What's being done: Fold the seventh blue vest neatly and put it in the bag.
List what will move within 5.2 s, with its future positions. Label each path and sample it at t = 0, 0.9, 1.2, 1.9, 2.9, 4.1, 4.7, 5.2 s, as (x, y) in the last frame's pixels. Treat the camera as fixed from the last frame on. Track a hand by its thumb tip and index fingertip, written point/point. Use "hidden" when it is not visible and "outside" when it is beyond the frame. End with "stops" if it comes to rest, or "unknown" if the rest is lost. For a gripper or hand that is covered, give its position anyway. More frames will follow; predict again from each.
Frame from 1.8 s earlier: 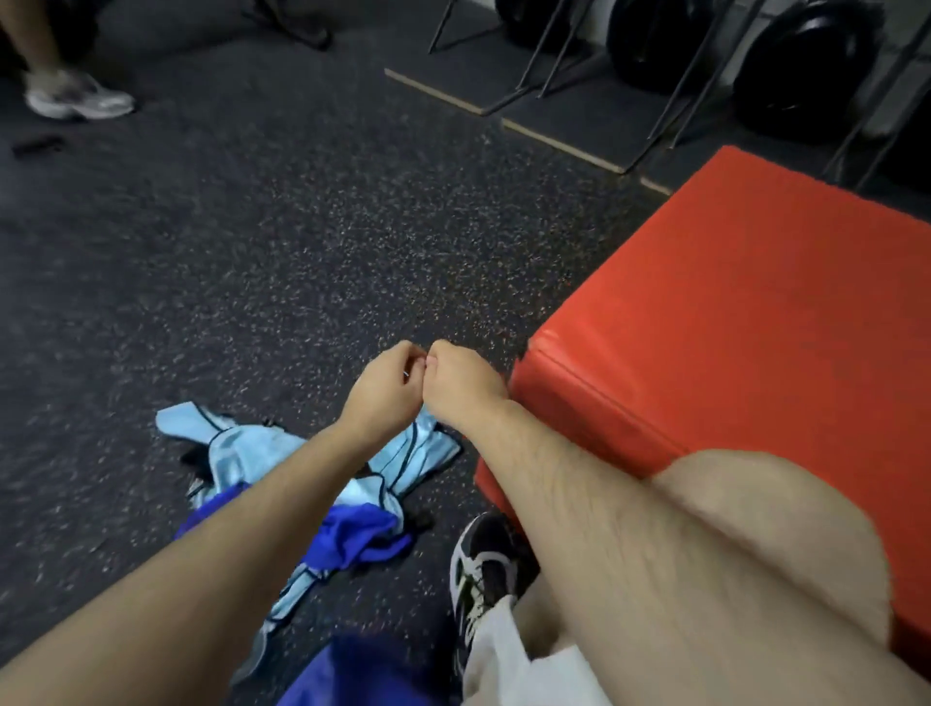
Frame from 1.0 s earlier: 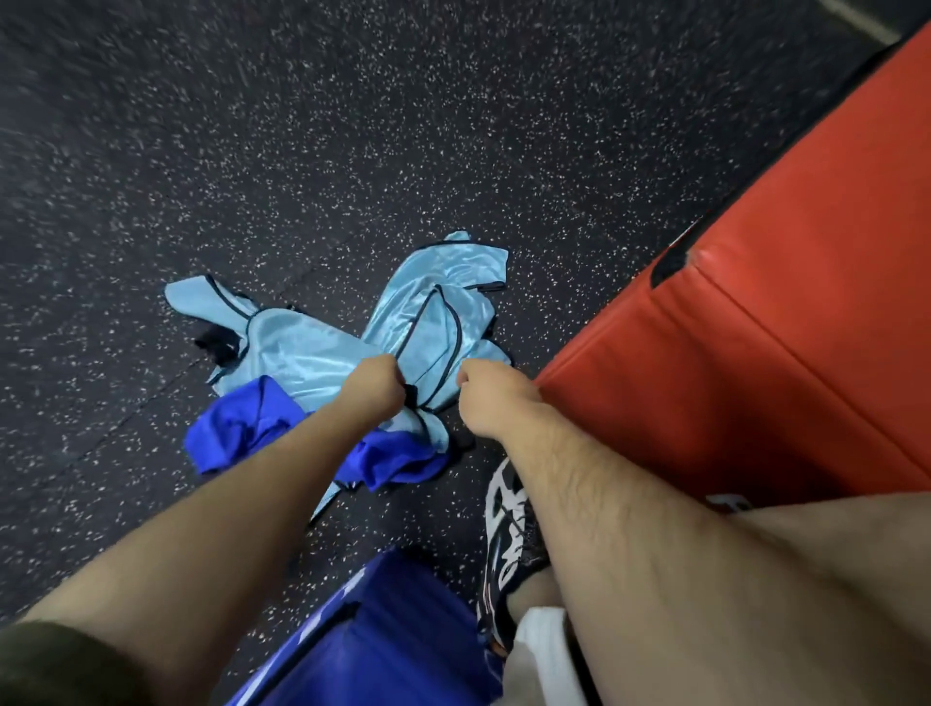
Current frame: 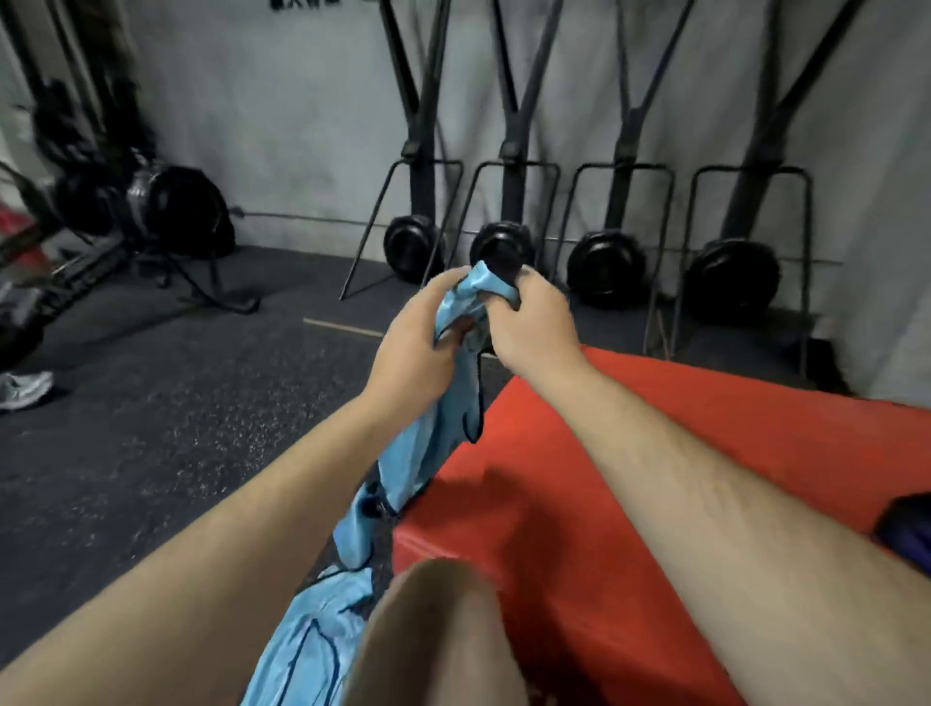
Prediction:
light blue vest with black trim: (433, 422) (630, 507) (644, 505) (719, 512) (738, 474) (880, 415) outside (767, 288)
left hand: (466, 320)/(476, 267) (646, 483)/(602, 475) (649, 466)/(651, 461) (727, 485)/(705, 464) (607, 350)/(622, 342) (745, 221)/(710, 207) (773, 301)/(705, 239) (633, 178)/(639, 160)
right hand: (496, 291)/(481, 282) (720, 526)/(733, 536) (706, 492)/(699, 453) (756, 471)/(754, 467) (851, 434)/(876, 444) outside outside outside

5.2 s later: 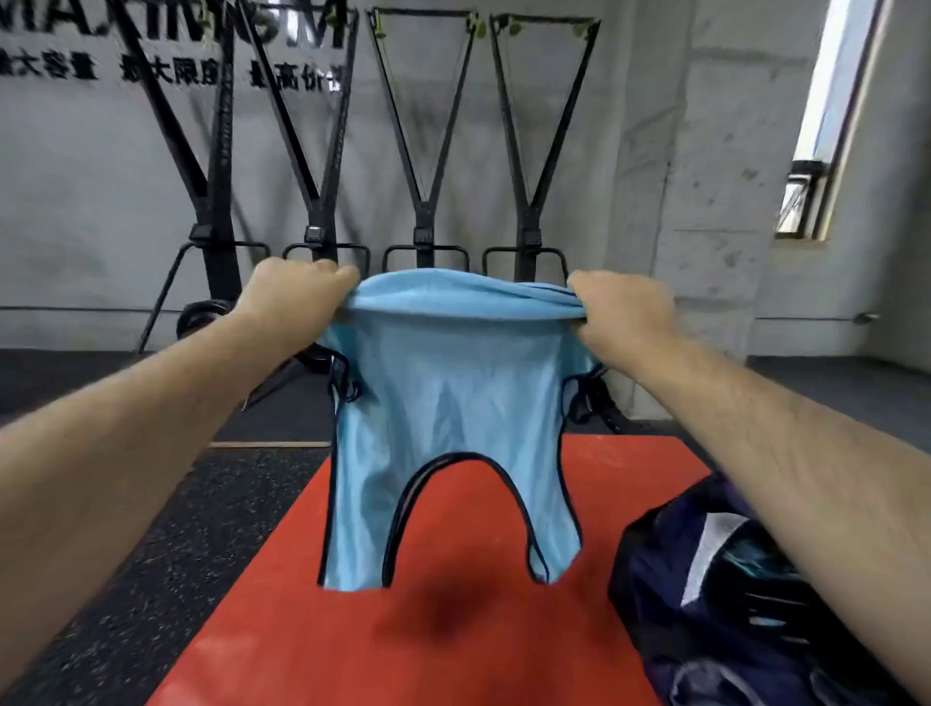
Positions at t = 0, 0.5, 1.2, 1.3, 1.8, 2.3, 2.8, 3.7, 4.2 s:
light blue vest with black trim: (451, 396) (457, 519) (443, 525) (443, 528) (445, 558) (447, 587) (444, 602) (444, 607) (440, 630)
left hand: (339, 298)/(341, 282) (353, 578)/(364, 545) (371, 603)/(370, 586) (388, 609)/(380, 590) (343, 674)/(351, 658) (304, 700)/(319, 694) outside outside outside
right hand: (589, 311)/(580, 303) (580, 570)/(557, 549) (531, 593)/(522, 578) (533, 602)/(529, 590) (555, 649)/(559, 637) (598, 681)/(594, 665) (587, 705)/(579, 691) outside/(577, 695) outside

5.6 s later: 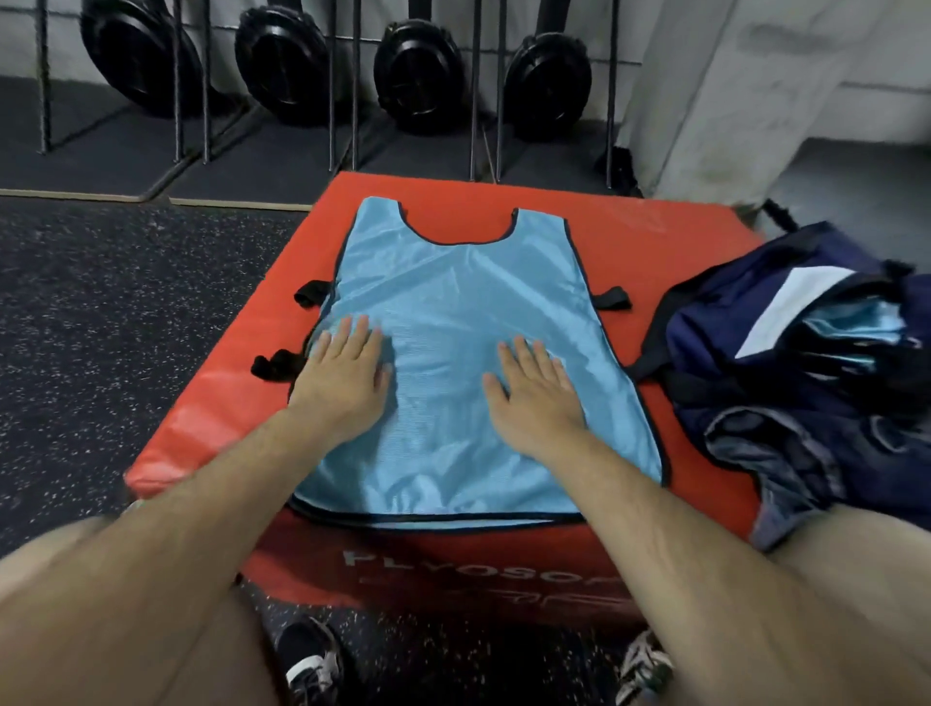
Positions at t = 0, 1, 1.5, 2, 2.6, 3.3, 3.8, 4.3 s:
light blue vest with black trim: (458, 364) (480, 372) (476, 356) (504, 436) (473, 375) (468, 378) (462, 304) (470, 158)
left hand: (390, 362)/(378, 323) (485, 499)/(485, 490) (344, 471)/(341, 465) (293, 504)/(272, 518) (340, 251)/(324, 267) (380, 266)/(375, 256) (367, 183)/(364, 193) outside
right hand: (494, 374)/(508, 340) (533, 506)/(535, 476) (659, 438)/(643, 429) (748, 480)/(780, 491) (628, 275)/(628, 281) (561, 278)/(556, 265) (577, 210)/(575, 208) (711, 26)/(726, 15)

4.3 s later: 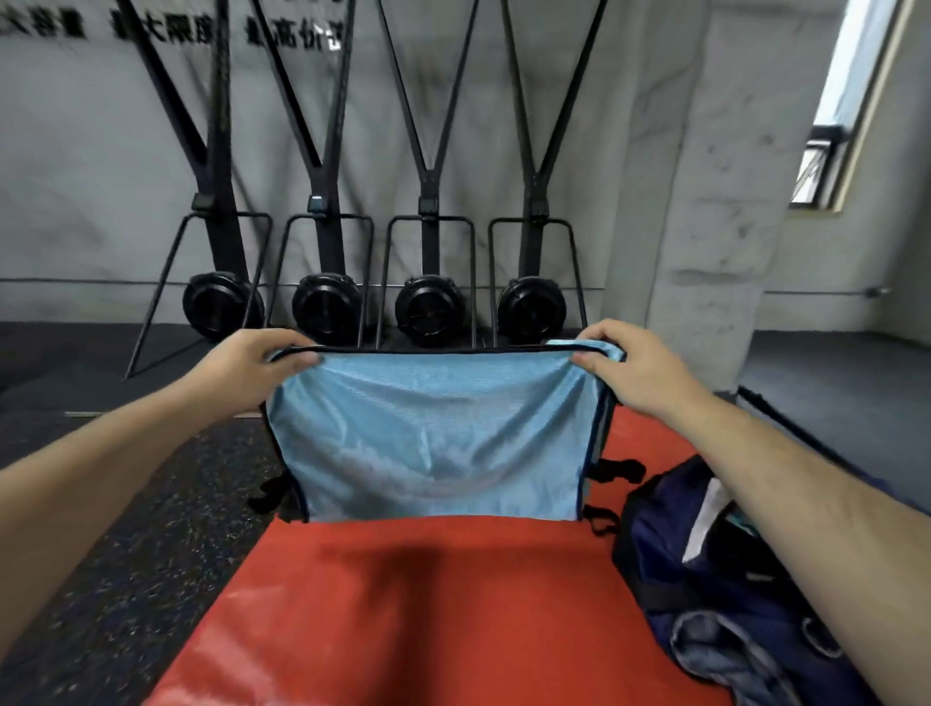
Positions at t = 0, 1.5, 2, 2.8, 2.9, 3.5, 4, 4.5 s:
light blue vest with black trim: (439, 432) (452, 558) (452, 570) (451, 590) (454, 586) (444, 581) (433, 583) (419, 590)
left hand: (322, 361)/(324, 357) (335, 640)/(350, 622) (349, 642)/(360, 631) (325, 627)/(330, 620) (327, 583)/(337, 577) (379, 519)/(373, 498) (353, 526)/(320, 508) (338, 522)/(332, 519)
right hand: (571, 358)/(574, 357) (581, 637)/(565, 614) (570, 649)/(575, 644) (355, 647)/(374, 661) (362, 614)/(368, 626) (342, 627)/(353, 578) (274, 693)/(316, 667) (322, 633)/(320, 591)

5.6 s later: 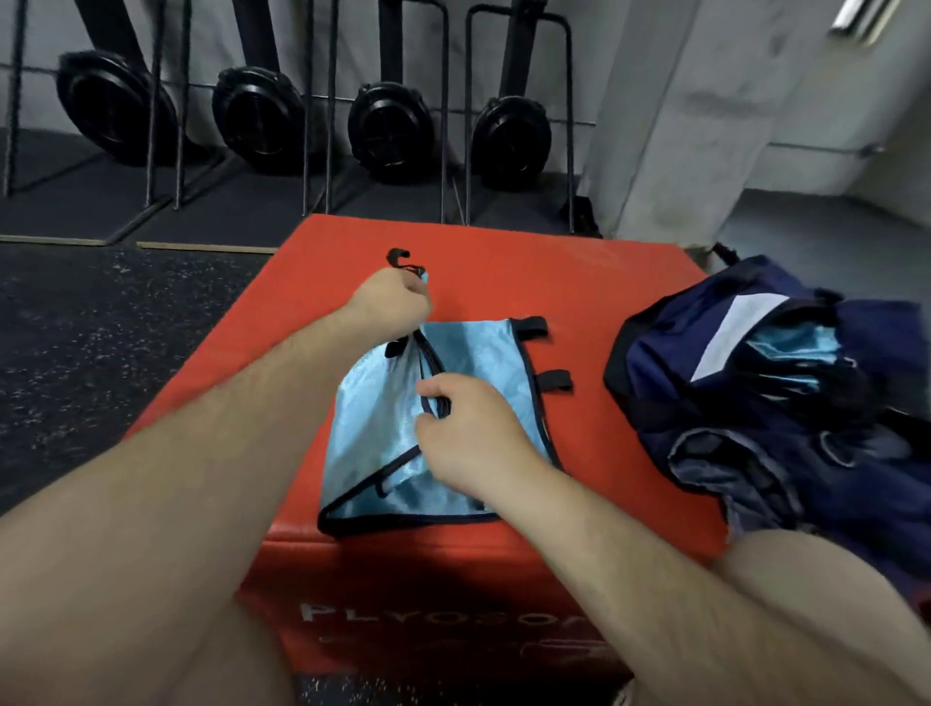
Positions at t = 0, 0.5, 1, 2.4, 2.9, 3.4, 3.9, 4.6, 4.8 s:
light blue vest with black trim: (422, 422) (478, 419) (488, 418) (469, 420) (467, 418) (467, 418) (467, 418) (469, 408) (466, 405)
left hand: (419, 303)/(433, 302) (522, 343)/(515, 348) (562, 330)/(560, 303) (515, 341)/(505, 326) (456, 345)/(441, 319) (464, 379)/(462, 350) (439, 442)/(423, 391) (504, 501)/(495, 479) (501, 471)/(488, 464)
right hand: (425, 408)/(411, 371) (535, 446)/(519, 434) (520, 477)/(518, 437) (509, 408)/(516, 353) (483, 347)/(493, 326) (483, 403)/(484, 369) (522, 438)/(518, 398) (518, 524)/(512, 483) (506, 496)/(508, 458)

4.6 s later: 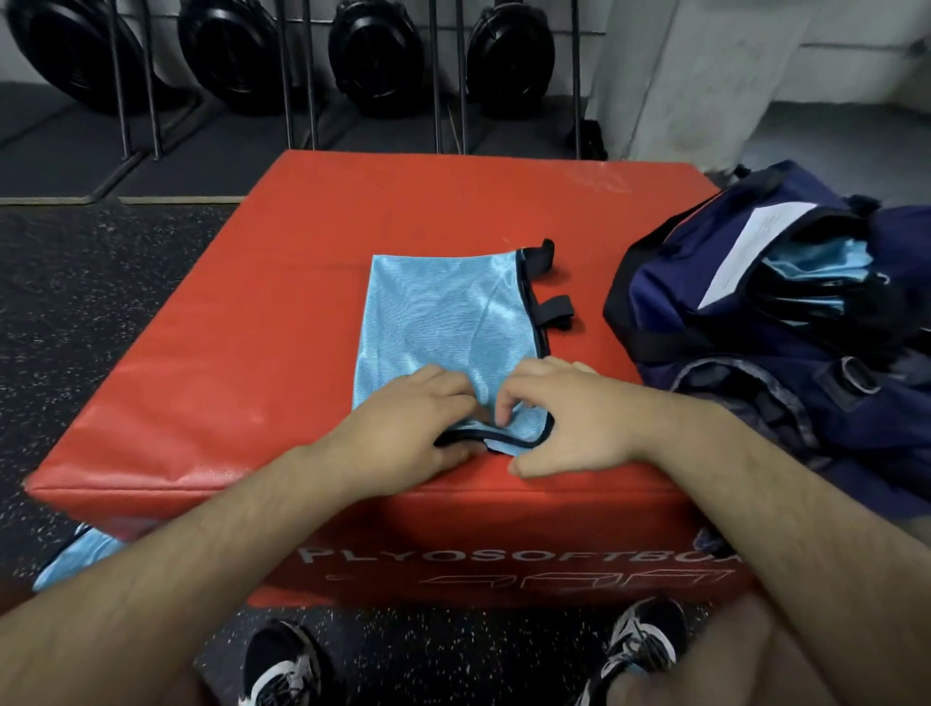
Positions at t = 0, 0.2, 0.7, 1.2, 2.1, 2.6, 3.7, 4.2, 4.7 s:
left hand: (488, 443)/(481, 421) (486, 412)/(472, 406) (459, 420)/(471, 379) (435, 442)/(445, 364) (371, 303)/(367, 318) (479, 333)/(466, 300) (521, 398)/(514, 376) (520, 361)/(548, 351) (506, 360)/(538, 347)
right hand: (503, 466)/(498, 425) (492, 437)/(494, 398) (500, 417)/(498, 375) (519, 398)/(508, 384) (526, 302)/(521, 282) (509, 297)/(505, 260) (544, 342)/(582, 369) (541, 367)/(560, 371) (545, 370)/(560, 366)

